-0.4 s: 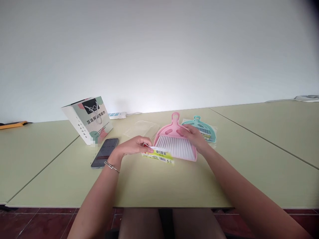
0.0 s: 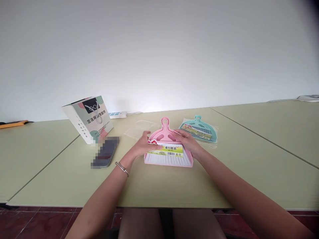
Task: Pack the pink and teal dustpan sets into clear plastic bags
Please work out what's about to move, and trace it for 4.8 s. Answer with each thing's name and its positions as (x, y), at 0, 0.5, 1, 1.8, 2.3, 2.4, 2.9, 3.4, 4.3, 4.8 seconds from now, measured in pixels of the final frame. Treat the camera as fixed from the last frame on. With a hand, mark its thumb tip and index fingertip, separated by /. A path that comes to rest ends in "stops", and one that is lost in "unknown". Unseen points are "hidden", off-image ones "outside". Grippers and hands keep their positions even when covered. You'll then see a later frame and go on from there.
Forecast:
pink dustpan and brush set: (167, 145) (171, 131) (168, 150) (167, 141) (165, 142) (164, 142) (164, 143) (161, 133) stops
yellow-green label card: (165, 149) (170, 133) (168, 148) (165, 141) (164, 141) (163, 140) (164, 143) (161, 131) stops
clear plastic bag: (141, 129) (141, 129) (140, 130) (156, 125) (158, 125) (157, 125) (158, 131) (158, 129) stops
left hand: (163, 149)/(157, 133) (149, 129)/(152, 130) (152, 137)/(149, 134) (153, 134)/(157, 140) (158, 136)/(158, 134) (159, 138)/(159, 135) (157, 137)/(159, 138) (149, 140)/(152, 132) (150, 136)/(145, 136) (151, 138)/(149, 133)
right hand: (171, 133)/(170, 133) (176, 135)/(175, 129) (175, 148)/(167, 139) (173, 142)/(169, 133) (171, 141)/(167, 136) (170, 142)/(166, 138) (171, 136)/(166, 139) (177, 137)/(173, 131) (175, 137)/(176, 137) (174, 139)/(173, 130)

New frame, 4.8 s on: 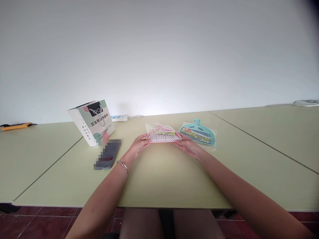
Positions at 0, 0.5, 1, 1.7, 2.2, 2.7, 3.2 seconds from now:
pink dustpan and brush set: (163, 134) (162, 132) (169, 139) (166, 135) (165, 137) (162, 135) (162, 135)
yellow-green label card: (162, 132) (162, 128) (170, 136) (168, 133) (167, 136) (164, 133) (164, 133)
clear plastic bag: (161, 131) (161, 128) (169, 135) (167, 133) (165, 137) (162, 135) (162, 135)
left hand: (152, 140)/(150, 135) (153, 146)/(153, 138) (158, 145)/(159, 141) (156, 141)/(156, 139) (161, 147)/(155, 132) (160, 143)/(150, 131) (155, 139)/(155, 143)
right hand: (175, 142)/(174, 133) (177, 140)/(176, 128) (176, 137)/(177, 135) (180, 131)/(178, 133) (177, 132)/(178, 138) (174, 138)/(177, 136) (172, 142)/(173, 137)

